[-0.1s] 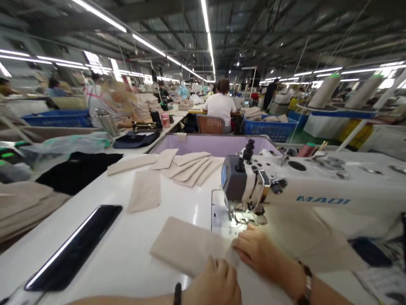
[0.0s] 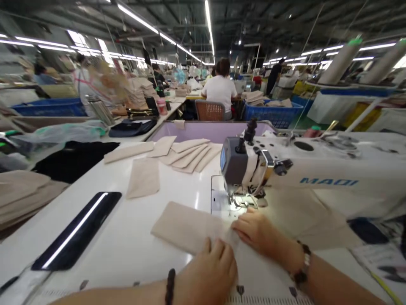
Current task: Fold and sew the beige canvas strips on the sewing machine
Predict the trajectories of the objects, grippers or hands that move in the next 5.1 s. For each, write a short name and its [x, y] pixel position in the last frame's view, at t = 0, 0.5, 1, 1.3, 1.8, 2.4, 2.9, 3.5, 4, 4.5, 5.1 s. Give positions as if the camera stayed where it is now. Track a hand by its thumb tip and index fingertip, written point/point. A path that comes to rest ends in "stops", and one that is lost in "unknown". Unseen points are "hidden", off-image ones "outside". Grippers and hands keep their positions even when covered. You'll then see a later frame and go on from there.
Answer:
beige canvas piece: [193, 230] [193, 212] [207, 223] [219, 218] [222, 200] [222, 193] [222, 193] [221, 191] [222, 189] [219, 182] [217, 178]
left hand: [232, 268]/[230, 256] [173, 185]/[181, 177] [210, 248]/[211, 221] [216, 243]/[220, 218] [228, 225]/[228, 202] [227, 215]/[229, 196] [227, 214]/[227, 198] [227, 211]/[226, 199] [227, 215]/[228, 224] [229, 204]/[231, 208] [228, 202]/[229, 204]
right hand: [235, 227]/[235, 231] [245, 221]/[237, 223] [239, 232]/[227, 230] [243, 230]/[232, 228] [242, 222]/[235, 220] [242, 217]/[234, 213] [242, 217]/[233, 212] [243, 216]/[233, 209] [240, 223]/[233, 222] [241, 217]/[231, 207] [241, 216]/[232, 209]

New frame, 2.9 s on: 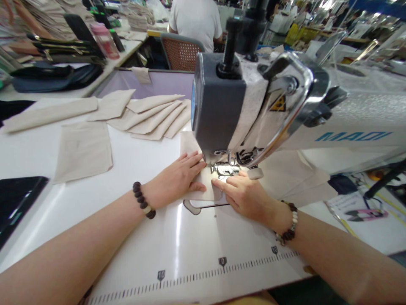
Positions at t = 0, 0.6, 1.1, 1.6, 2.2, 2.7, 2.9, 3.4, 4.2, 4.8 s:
beige canvas piece: [198, 166] [197, 164] [196, 163] [193, 152] [191, 146] [180, 147] [167, 195] [168, 196] [167, 168] [163, 159]
left hand: [207, 188]/[207, 169] [207, 185]/[206, 170] [206, 191]/[208, 199] [209, 178]/[211, 181] [207, 175]/[209, 176] [207, 185]/[207, 180] [208, 215]/[206, 206] [206, 212]/[213, 213] [202, 185]/[210, 183] [200, 181]/[206, 175]
right hand: [224, 190]/[215, 185] [226, 188]/[215, 181] [223, 198]/[214, 196] [223, 189]/[211, 179] [224, 188]/[213, 181] [225, 189]/[214, 183] [229, 198]/[219, 198] [228, 207]/[223, 208] [226, 189]/[213, 179] [227, 189]/[213, 179]

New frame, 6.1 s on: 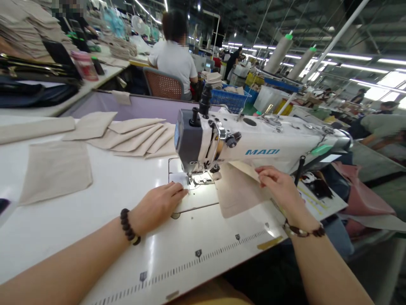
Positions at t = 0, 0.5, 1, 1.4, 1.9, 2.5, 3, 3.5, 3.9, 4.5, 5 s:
beige canvas piece: [240, 188] [232, 242] [184, 255] [162, 248] [167, 236] [160, 239] [154, 240] [155, 236] [155, 235] [159, 234] [167, 234]
left hand: [180, 198]/[189, 193] [207, 244]/[209, 256] [134, 278]/[155, 271] [118, 272]/[135, 261] [121, 246]/[126, 255] [118, 247]/[130, 238] [114, 253]/[123, 241] [115, 251]/[121, 240] [116, 249]/[119, 239] unknown
right hand: [261, 179]/[259, 186] [240, 250]/[230, 240] [243, 207]/[236, 190] [214, 250]/[207, 256] [208, 224]/[206, 204] [203, 231]/[198, 225] [199, 228]/[195, 222] [200, 224]/[194, 219] [199, 223]/[193, 217] [199, 221]/[192, 215] [200, 225]/[201, 215]

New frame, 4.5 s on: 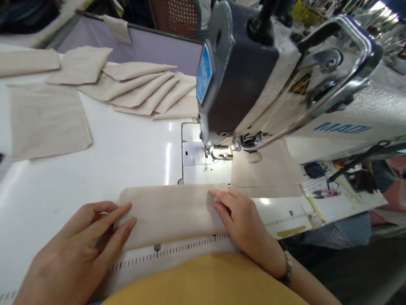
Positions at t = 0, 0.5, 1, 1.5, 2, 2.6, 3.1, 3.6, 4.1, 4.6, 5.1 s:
beige canvas piece: [173, 213] [181, 212] [184, 211] [176, 213] [185, 182] [194, 154] [194, 149] [193, 147] [188, 137] [188, 133] [186, 134]
right hand: [217, 200]/[209, 191] [217, 202]/[218, 191] [198, 217]/[196, 202] [190, 224]/[188, 197] [212, 206]/[201, 201] [216, 182]/[209, 177] [216, 177]/[208, 172] [215, 179]/[209, 174] [213, 174]/[209, 163] stops

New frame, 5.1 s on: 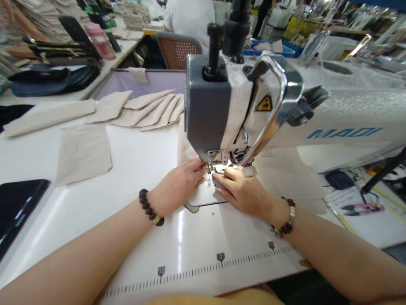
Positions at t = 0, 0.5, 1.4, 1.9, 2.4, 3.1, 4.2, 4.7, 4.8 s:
beige canvas piece: [189, 152] [189, 153] [169, 200] [168, 186] [167, 165] [158, 167] [195, 175] [195, 170] [195, 169]
left hand: [206, 176]/[210, 172] [207, 176]/[210, 173] [211, 215]/[214, 216] unknown
right hand: [217, 189]/[213, 177] [217, 189]/[214, 178] [223, 209]/[224, 205] [220, 201]/[220, 196] [216, 190]/[215, 180] [218, 189]/[215, 181] [219, 190]/[215, 186] [220, 187]/[214, 181] [220, 187]/[214, 181]

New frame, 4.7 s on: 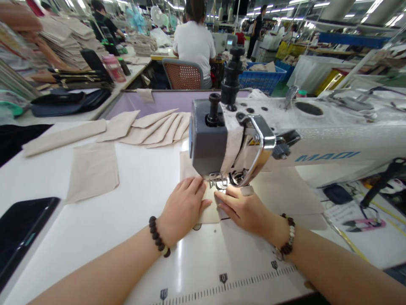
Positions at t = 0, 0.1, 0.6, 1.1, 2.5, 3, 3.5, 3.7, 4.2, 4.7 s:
beige canvas piece: [197, 186] [197, 185] [198, 185] [193, 174] [172, 216] [172, 207] [172, 183] [172, 183] [168, 179] [163, 154]
left hand: [210, 200]/[206, 190] [210, 199]/[207, 189] [210, 201]/[207, 196] [211, 201]/[210, 198] [210, 230]/[214, 227] unknown
right hand: [222, 203]/[216, 197] [221, 203]/[215, 197] [221, 207]/[219, 205] [220, 204]/[216, 197] [222, 226]/[223, 223] [220, 218]/[219, 213] [218, 205]/[216, 196] [218, 205]/[216, 197] [220, 205]/[214, 195] [266, 205]/[267, 213]

